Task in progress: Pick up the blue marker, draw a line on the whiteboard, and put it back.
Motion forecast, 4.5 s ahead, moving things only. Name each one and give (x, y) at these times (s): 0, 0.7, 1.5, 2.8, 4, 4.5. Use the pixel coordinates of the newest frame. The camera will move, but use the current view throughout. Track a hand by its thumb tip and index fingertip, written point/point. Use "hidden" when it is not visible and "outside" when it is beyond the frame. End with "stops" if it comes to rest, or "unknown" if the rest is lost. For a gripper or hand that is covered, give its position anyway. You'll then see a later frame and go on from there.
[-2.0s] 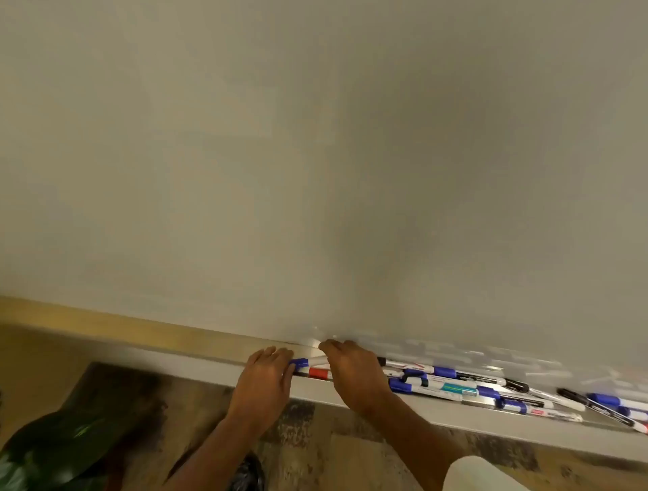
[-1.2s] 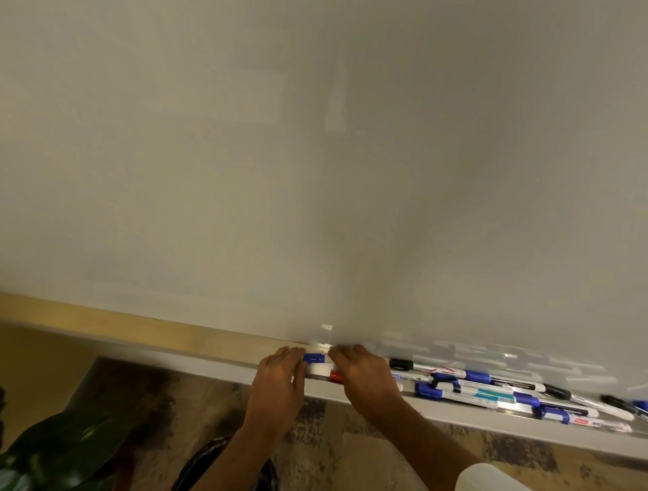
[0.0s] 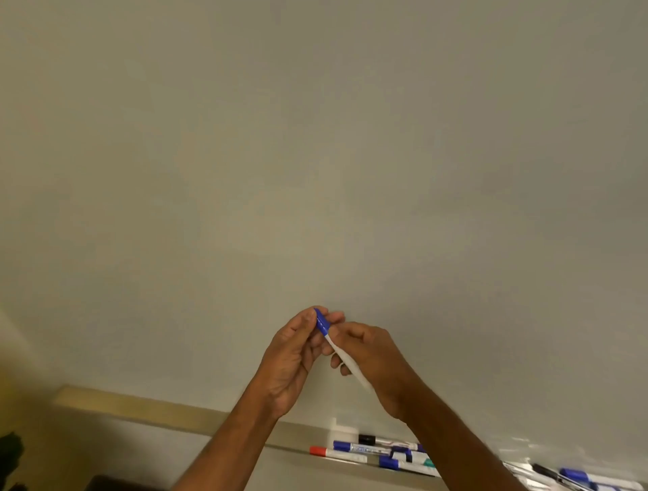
blue marker with plain white barrel: (342, 353) (379, 318) (489, 135) (547, 54) (554, 129) (523, 143)
blue marker cap: (321, 321) (361, 282) (312, 118) (368, 34) (373, 36) (359, 83)
left hand: (311, 315)/(327, 315) (357, 272)/(374, 278) (320, 126)/(316, 96) (371, 39)/(367, 14) (378, 42)/(368, 7) (373, 81)/(372, 61)
right hand: (332, 331)/(323, 337) (366, 279)/(357, 310) (466, 131)/(459, 98) (532, 26)/(522, 33) (537, 117)/(547, 100) (487, 139)/(483, 125)

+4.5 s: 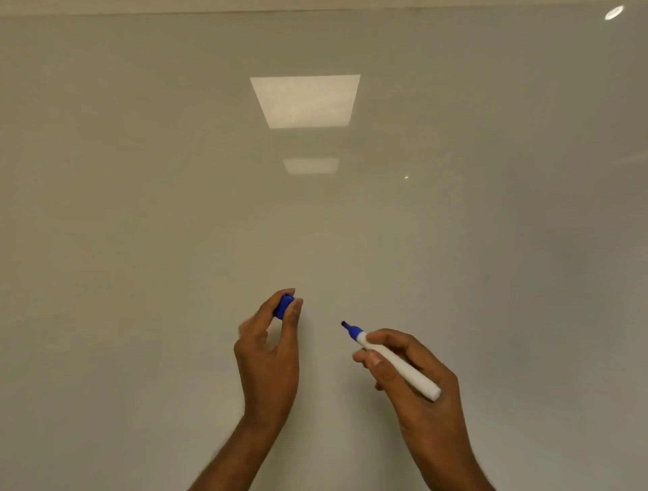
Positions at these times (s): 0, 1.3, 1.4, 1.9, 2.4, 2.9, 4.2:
blue marker with plain white barrel: (392, 361) (251, 474) outside outside outside outside hidden
blue marker cap: (285, 306) (212, 453) (195, 484) outside outside outside hidden
left hand: (294, 306)/(294, 291) (195, 443)/(224, 425) (178, 472)/(207, 450) outside outside outside outside
right hand: (369, 359)/(366, 347) (240, 486)/(240, 473) outside outside outside outside outside

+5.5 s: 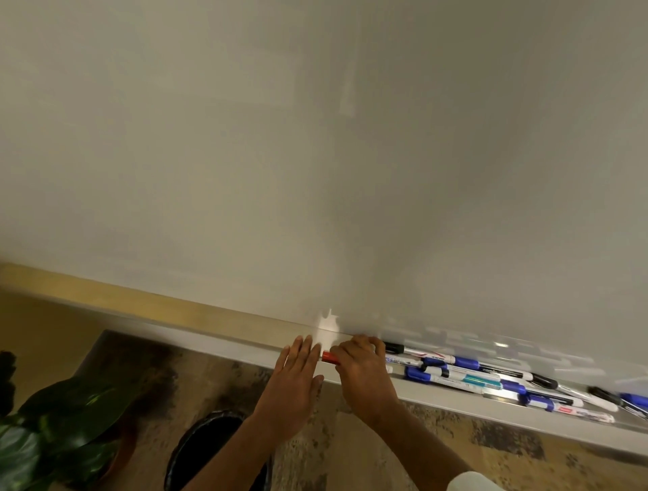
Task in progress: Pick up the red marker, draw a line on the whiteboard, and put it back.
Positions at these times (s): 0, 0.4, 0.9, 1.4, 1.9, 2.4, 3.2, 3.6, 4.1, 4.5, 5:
red marker: (349, 362) (342, 353) (368, 325) (532, 334) outside hidden hidden hidden hidden hidden hidden
red marker cap: (330, 357) (329, 350) (355, 307) (532, 262) hidden hidden hidden hidden hidden hidden hidden
left hand: (323, 369)/(316, 354) (323, 355)/(321, 334) (349, 312)/(356, 297) (514, 246)/(538, 256) outside unknown
right hand: (339, 385)/(333, 360) (333, 363)/(328, 348) (363, 319)/(358, 303) (558, 276)/(518, 343) unknown

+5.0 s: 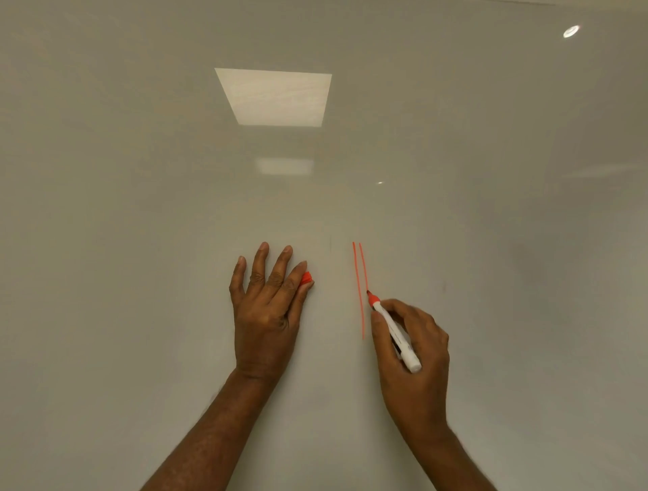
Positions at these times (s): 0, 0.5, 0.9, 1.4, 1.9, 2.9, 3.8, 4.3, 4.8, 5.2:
red marker: (394, 332) (410, 401) (374, 428) (287, 470) outside outside outside outside outside outside
red marker cap: (307, 277) (305, 279) (269, 331) (239, 393) (216, 452) outside outside outside outside outside
left hand: (306, 281)/(298, 259) (305, 285)/(297, 262) (274, 340)/(280, 321) (228, 392)/(253, 367) (206, 435)/(231, 416) outside outside outside outside outside
right hand: (381, 321)/(381, 303) (383, 386)/(393, 374) (346, 437)/(345, 398) (275, 479)/(265, 425) outside/(230, 459) outside outside outside outside outside

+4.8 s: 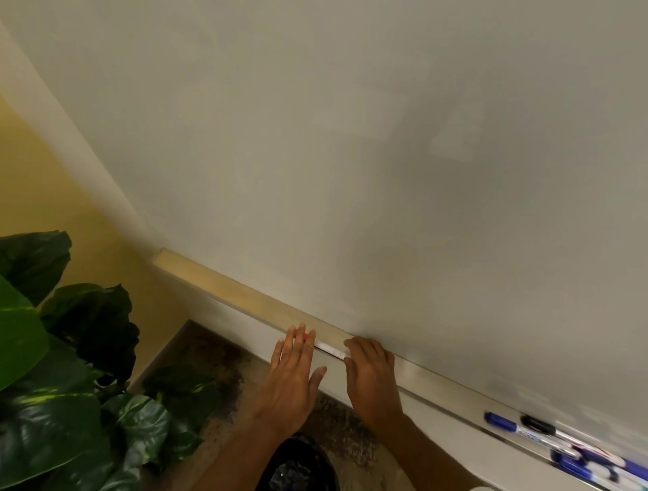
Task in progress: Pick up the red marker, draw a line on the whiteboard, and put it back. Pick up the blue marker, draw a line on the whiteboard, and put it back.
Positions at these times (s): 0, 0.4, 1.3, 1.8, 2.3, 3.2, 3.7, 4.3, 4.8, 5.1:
blue marker with printed barrel: (529, 434) (529, 434) (506, 416) outside outside hidden hidden hidden hidden hidden
blue marker cap: (500, 421) (500, 421) (494, 406) (625, 383) outside hidden hidden hidden hidden hidden
left hand: (321, 366)/(310, 326) (393, 390)/(365, 345) (494, 428)/(474, 384) (617, 391)/(611, 358) outside unknown
right hand: (349, 358)/(346, 351) (420, 398)/(417, 383) (504, 448)/(505, 413) (643, 408)/(645, 383) outside unknown

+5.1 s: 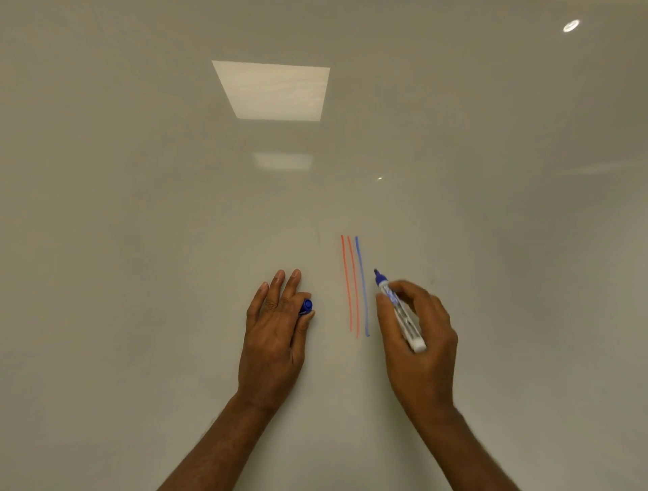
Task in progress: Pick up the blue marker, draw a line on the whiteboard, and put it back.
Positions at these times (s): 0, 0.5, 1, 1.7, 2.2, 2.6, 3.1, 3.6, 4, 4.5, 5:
blue marker with printed barrel: (400, 312) (389, 296) (401, 384) (348, 416) (310, 434) (264, 468) outside outside outside outside outside
blue marker cap: (306, 306) (305, 306) (305, 306) (266, 349) (270, 394) (229, 429) outside outside outside outside outside
left hand: (305, 309)/(302, 287) (306, 309)/(301, 286) (304, 310)/(301, 286) (254, 339)/(274, 330) (254, 382)/(276, 366) (220, 416)/(241, 399) outside outside outside outside outside
right hand: (385, 302)/(389, 287) (377, 289)/(383, 270) (383, 379)/(392, 358) (343, 409)/(325, 384) (304, 438)/(289, 405) (254, 467)/(242, 435) outside outside outside outside outside

